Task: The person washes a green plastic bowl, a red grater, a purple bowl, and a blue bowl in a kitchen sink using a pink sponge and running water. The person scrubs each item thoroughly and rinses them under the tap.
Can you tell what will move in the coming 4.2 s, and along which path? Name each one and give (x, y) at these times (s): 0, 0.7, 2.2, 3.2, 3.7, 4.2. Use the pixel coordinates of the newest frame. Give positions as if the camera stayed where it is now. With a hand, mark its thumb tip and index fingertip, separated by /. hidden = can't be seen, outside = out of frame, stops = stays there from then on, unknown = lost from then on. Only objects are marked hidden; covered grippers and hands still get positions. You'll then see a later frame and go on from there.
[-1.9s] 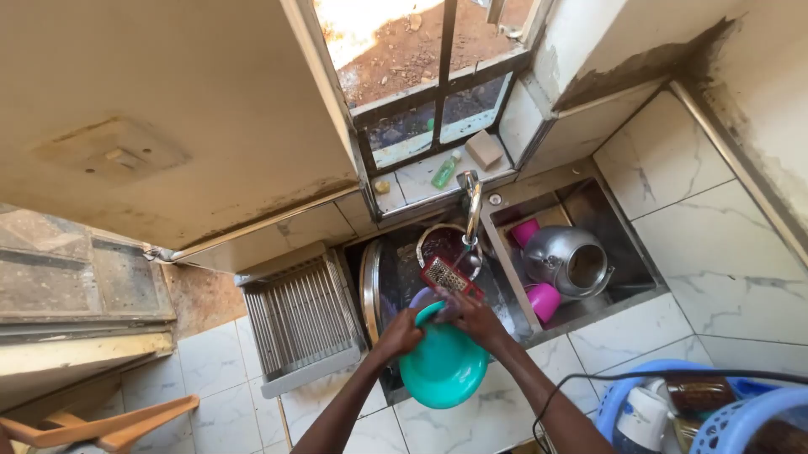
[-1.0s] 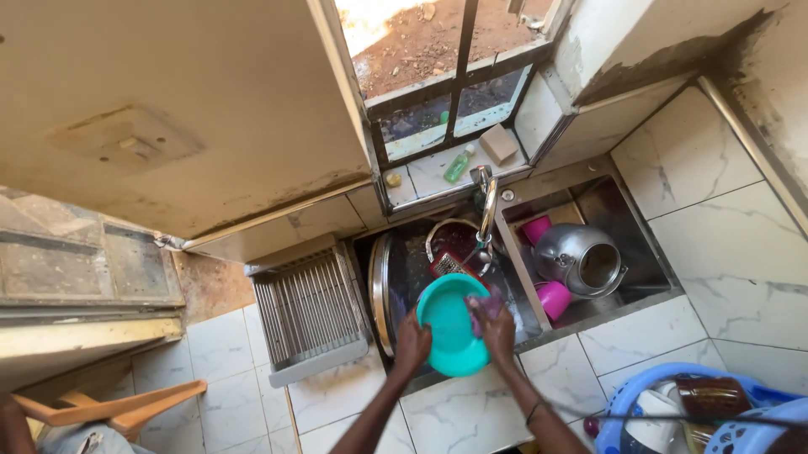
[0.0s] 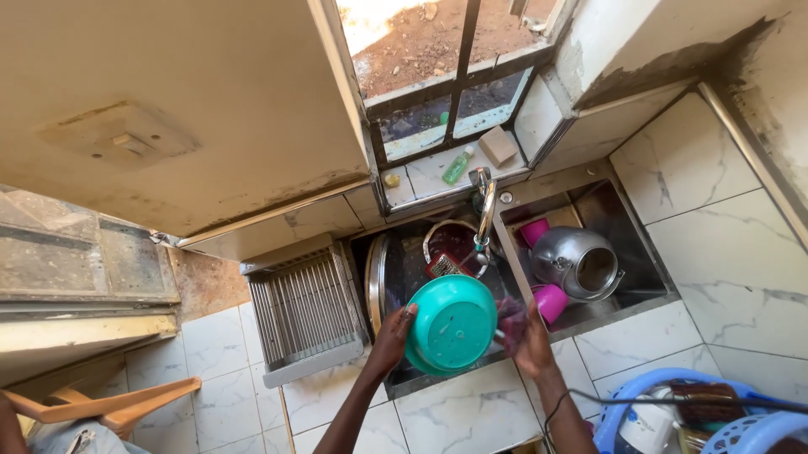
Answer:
green plastic bowl: (451, 324) (463, 339) (424, 319) (440, 319) (446, 328) (468, 328)
pink sponge: (510, 320) (446, 351) (468, 339) (472, 285) (484, 304) (478, 320)
left hand: (414, 307)/(419, 326) (427, 312)/(431, 334) (431, 351)/(426, 337) (404, 316)/(417, 303) (405, 317)/(423, 309) (448, 292)/(442, 292)
right hand: (535, 302)/(499, 301) (443, 335)/(441, 307) (456, 330)/(452, 320) (471, 289)/(466, 275) (475, 292)/(461, 279) (463, 319)/(459, 297)

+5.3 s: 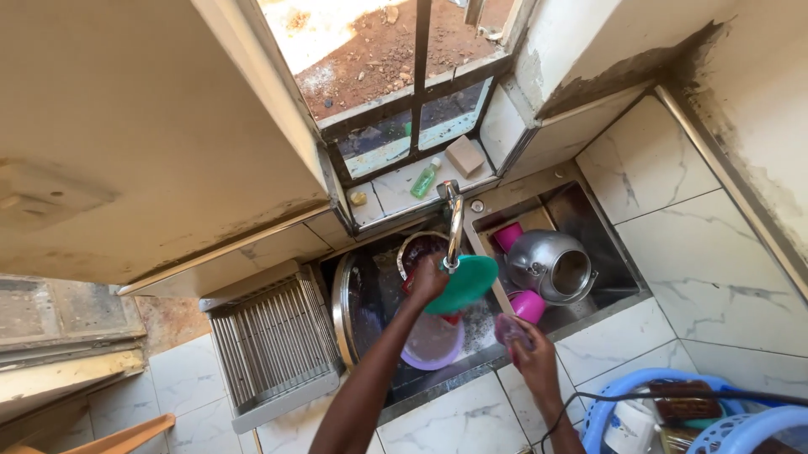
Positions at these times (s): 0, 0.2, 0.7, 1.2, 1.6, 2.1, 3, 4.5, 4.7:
green plastic bowl: (463, 284) (461, 282) (434, 271) (456, 269) (447, 295) (483, 260) (497, 250) stops
pink sponge: (511, 332) (525, 342) (530, 339) (529, 342) (531, 344) (534, 347) (509, 347) (466, 338) (463, 337)
red grater: (436, 306) (436, 306) (436, 306) (436, 306) (436, 306) (436, 306) (436, 306) (449, 288) (446, 295)
left hand: (441, 274)/(454, 262) (434, 283)/(446, 276) (419, 287)/(427, 263) (437, 256)/(441, 238) (428, 290)/(425, 289) (449, 254)/(435, 255) (408, 308)/(411, 311) (438, 277)/(447, 277) (444, 274)/(438, 269)
right hand: (505, 336)/(509, 318) (529, 343)/(533, 325) (543, 336)/(540, 321) (542, 339)/(539, 324) (545, 341)/(542, 326) (547, 343)/(544, 323) (512, 347)/(507, 337) (449, 321)/(453, 318) (445, 331)/(451, 333)

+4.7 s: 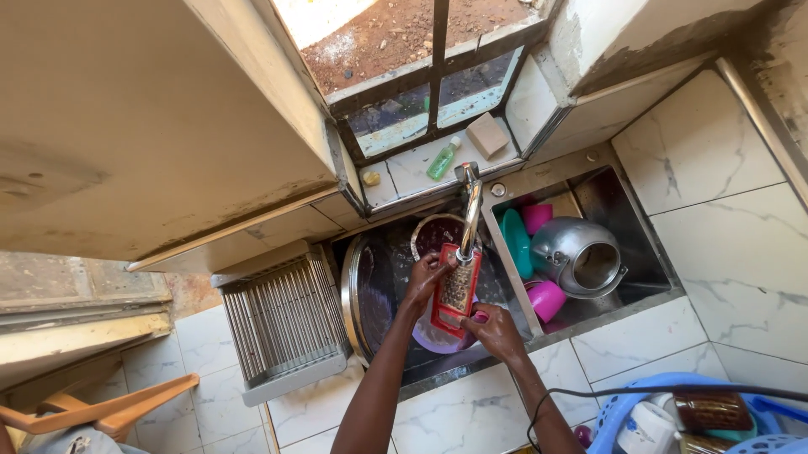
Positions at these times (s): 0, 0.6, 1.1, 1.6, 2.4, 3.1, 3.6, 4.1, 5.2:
pink sponge: (473, 328) (470, 328) (473, 333) (482, 322) (465, 330) (439, 306) (437, 308) (447, 288) (464, 317)
red grater: (457, 288) (447, 294) (456, 288) (461, 280) (441, 287) (428, 322) (431, 349) (441, 346) (442, 335)
left hand: (457, 262)/(451, 255) (463, 268)/(457, 260) (453, 267)/(454, 265) (470, 293)/(464, 270) (424, 250)/(472, 267) (419, 282)/(452, 293) (428, 296)/(445, 301) (440, 291)/(457, 296) (417, 293)/(453, 291)
right hand: (455, 321)/(461, 324) (450, 329)/(454, 332) (453, 327)/(455, 329) (464, 315)/(467, 315) (448, 321)/(446, 318) (429, 338)/(426, 310) (429, 319)/(432, 315) (440, 291)/(445, 284) (454, 320)/(458, 310)

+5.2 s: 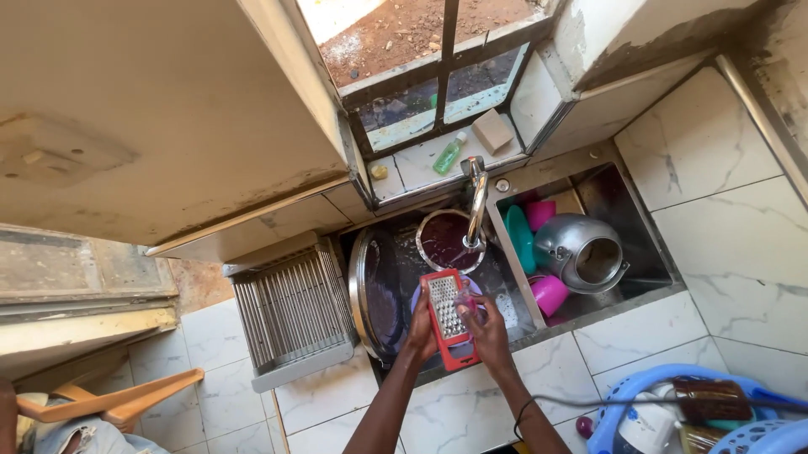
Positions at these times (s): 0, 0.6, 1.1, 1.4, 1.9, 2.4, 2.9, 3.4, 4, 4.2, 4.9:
pink sponge: (470, 306) (445, 322) (465, 313) (478, 279) (473, 289) (481, 286) (479, 298) (537, 323) (540, 321) (516, 310) (510, 308)
red grater: (449, 318) (444, 304) (446, 310) (454, 323) (450, 329) (447, 311) (458, 283) (454, 247) (523, 224) stops
left hand: (424, 283)/(459, 282) (417, 265)/(444, 253) (424, 267)/(453, 255) (452, 275)/(472, 280) (453, 276)/(473, 291) (452, 267)/(466, 274) (465, 260)/(469, 256) (442, 221)/(439, 222) (478, 258)/(483, 256) (418, 304)/(405, 283) (405, 301)/(403, 284)
right hand: (460, 309)/(464, 301) (434, 329)/(438, 313) (454, 316)/(457, 296) (468, 278)/(474, 269) (466, 291)/(467, 279) (473, 285)/(477, 274) (472, 291)/(471, 286) (536, 314)/(542, 310) (562, 310)/(547, 302) (510, 311)/(517, 295) (509, 304)/(515, 291)

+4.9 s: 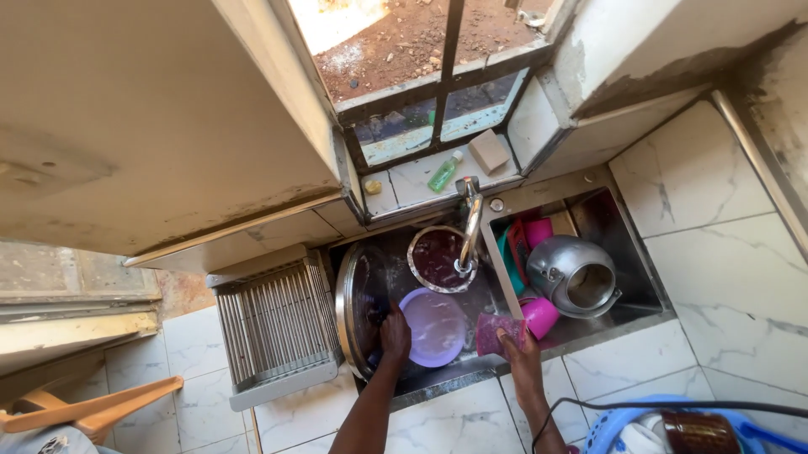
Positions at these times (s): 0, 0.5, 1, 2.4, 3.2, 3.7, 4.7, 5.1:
pink sponge: (500, 334) (471, 313) (459, 292) (431, 313) (412, 325) (482, 339) stops
beige soap bar: (489, 150) (489, 150) (489, 144) (439, 300) (404, 178) stops
left hand: (394, 320)/(392, 301) (441, 300)/(437, 297) (467, 276)/(464, 277) (426, 312)/(437, 303) (398, 317)/(409, 310) (401, 304)/(403, 298) (408, 315)/(406, 310) (411, 323)/(406, 315)
right hand: (499, 331)/(506, 317) (471, 318)/(475, 302) (494, 179)/(472, 135) (431, 294)/(445, 276) (430, 287)/(428, 272) (484, 323)/(484, 313) (483, 328)/(481, 320) (483, 330)/(481, 324)

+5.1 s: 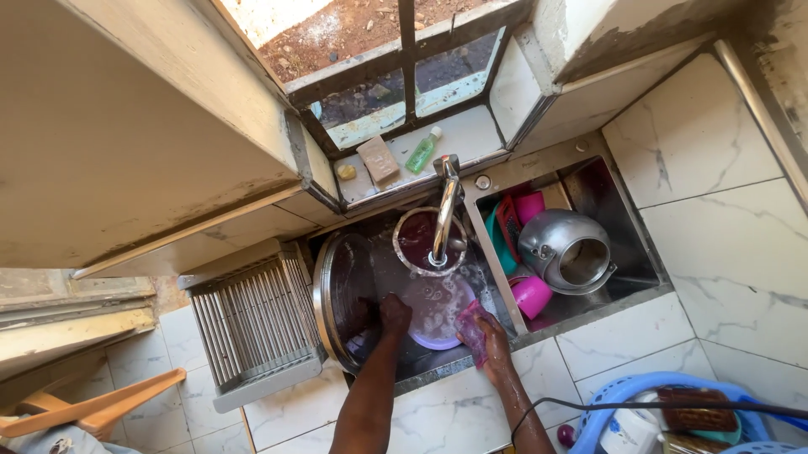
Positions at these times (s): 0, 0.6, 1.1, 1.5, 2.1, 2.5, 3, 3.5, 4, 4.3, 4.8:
pink sponge: (472, 330) (472, 330) (476, 336) (470, 306) (487, 306) (398, 344) (395, 363) (422, 349) (403, 364) (405, 358) (391, 375)
purple plastic bowl: (438, 310) (433, 315) (416, 326) (420, 304) (465, 281) (407, 332) (394, 349) (395, 362) (410, 368) (406, 356) (378, 385)
left hand: (402, 308)/(397, 300) (397, 305)/(390, 304) (408, 310)/(399, 309) (399, 293)/(389, 271) (441, 276)/(441, 265) (376, 307)/(395, 306) (371, 309)/(375, 295) (383, 300)/(380, 295) (387, 323)/(379, 302) (397, 318)/(371, 298) (343, 324)/(336, 295)
right hand: (473, 316)/(471, 309) (474, 315)/(475, 311) (478, 318)/(476, 314) (477, 297)/(474, 287) (488, 299)/(490, 284) (407, 348)/(399, 330) (375, 381)/(388, 336) (425, 368)/(411, 346) (405, 373)/(396, 344) (406, 364)/(399, 338) (390, 401)/(381, 367)

